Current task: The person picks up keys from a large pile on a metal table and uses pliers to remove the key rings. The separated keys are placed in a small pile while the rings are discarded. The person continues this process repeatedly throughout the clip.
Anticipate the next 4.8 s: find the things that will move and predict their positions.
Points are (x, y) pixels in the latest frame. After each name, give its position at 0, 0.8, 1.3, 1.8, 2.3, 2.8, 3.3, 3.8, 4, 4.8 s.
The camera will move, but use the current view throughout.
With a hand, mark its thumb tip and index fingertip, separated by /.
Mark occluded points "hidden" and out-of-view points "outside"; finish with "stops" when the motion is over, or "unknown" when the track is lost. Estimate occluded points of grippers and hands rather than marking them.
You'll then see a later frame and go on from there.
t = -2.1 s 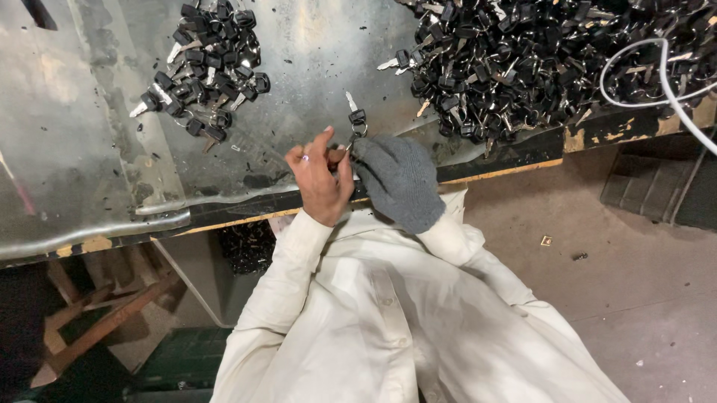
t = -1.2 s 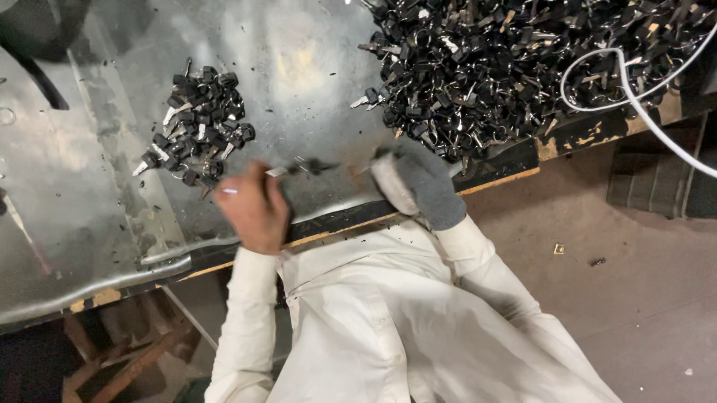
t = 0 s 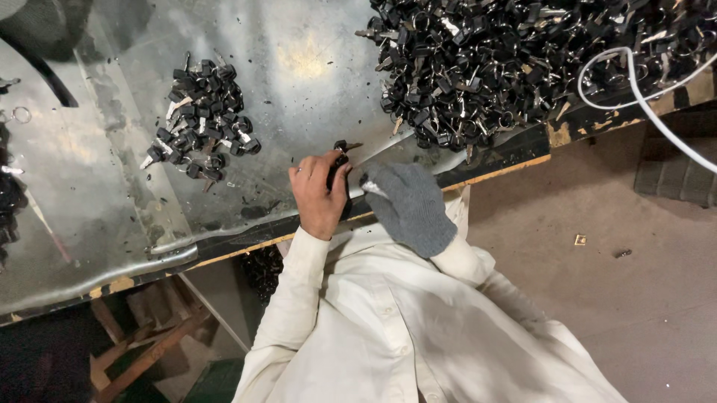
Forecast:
hand tool with pale wrapped handle: (373, 188) (392, 190) (387, 216) (364, 187) (347, 183) (354, 189) (343, 192) (332, 194) hidden hidden
black-headed keys on a ring: (341, 154) (358, 223) (367, 216) (337, 155) (330, 162) (331, 156) (326, 153) (316, 147) (327, 154) (329, 163)
left hand: (345, 166)/(338, 152) (371, 228)/(367, 218) (368, 228)/(369, 211) (332, 170)/(328, 163) (326, 177)/(328, 172) (329, 178)/(326, 174) (317, 182)/(321, 162) (310, 170)/(296, 147) (316, 180)/(299, 158) (327, 192)/(316, 175)
right hand: (369, 196)/(369, 163) (382, 214)/(372, 179) (369, 238)/(358, 183) (352, 189)/(356, 162) (344, 186)/(340, 167) (344, 191)/(341, 178) (343, 200)/(342, 183) (337, 198)/(338, 185) (327, 206)/(327, 187) (333, 199)/(330, 187)

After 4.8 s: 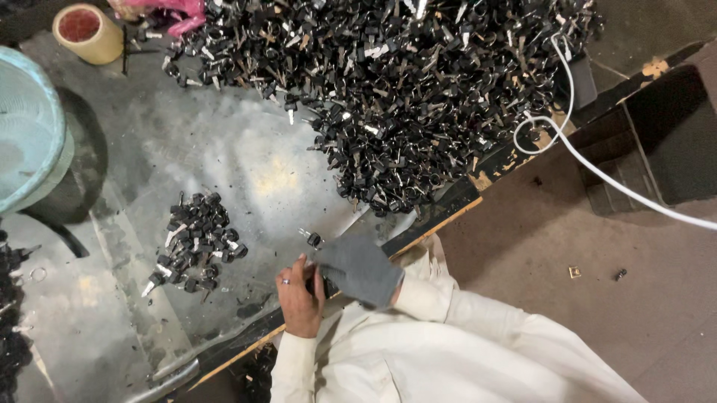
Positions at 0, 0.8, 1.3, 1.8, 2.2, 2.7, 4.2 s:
hand tool with pale wrapped handle: hidden (330, 208) (318, 251) (324, 250) (319, 248) (318, 251) (388, 226)
black-headed keys on a ring: (314, 244) (322, 218) (311, 235) (310, 234) (307, 237) (305, 246) hidden
left hand: (318, 270)/(305, 256) (316, 246)/(315, 227) (307, 253)/(304, 250) (305, 251)/(303, 248) (302, 266)/(304, 242) (305, 261)/(297, 248) (361, 168)/(370, 145)
right hand: (321, 269)/(317, 261) (320, 223)/(329, 183) (318, 256)/(313, 240) (317, 255)/(311, 239) (321, 261)/(308, 246) (316, 259)/(310, 248) (385, 225)/(378, 194)

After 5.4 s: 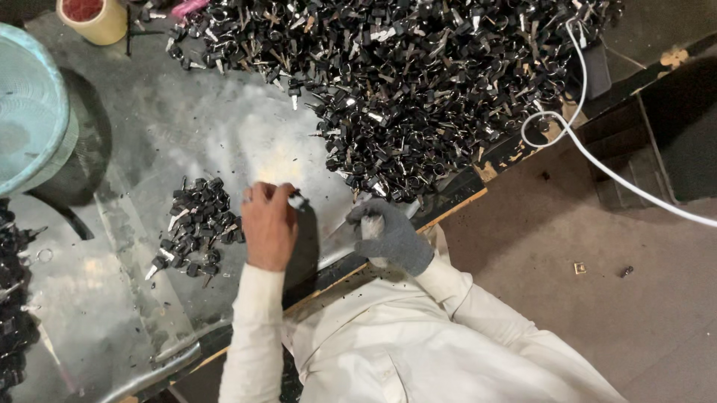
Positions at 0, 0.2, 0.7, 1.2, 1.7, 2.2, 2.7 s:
hand tool with pale wrapped handle: (372, 232) (361, 239) (350, 233) (334, 248) (338, 247) (324, 256) hidden
black-headed keys on a ring: (296, 200) (341, 241) (338, 233) (320, 230) (321, 229) (323, 224) (320, 218)
left hand: (282, 207)/(288, 191) (343, 260)/(349, 247) (331, 254)/(335, 238) (318, 252)/(315, 245) (314, 248)/(309, 243) (312, 251)/(312, 234) (322, 256)/(318, 236)
right hand: (355, 249)/(352, 215) (348, 256)/(345, 222) (342, 240)/(335, 208) (330, 252)/(326, 231) (322, 254)/(319, 233) (324, 251)/(320, 236) (320, 240)/(328, 237)

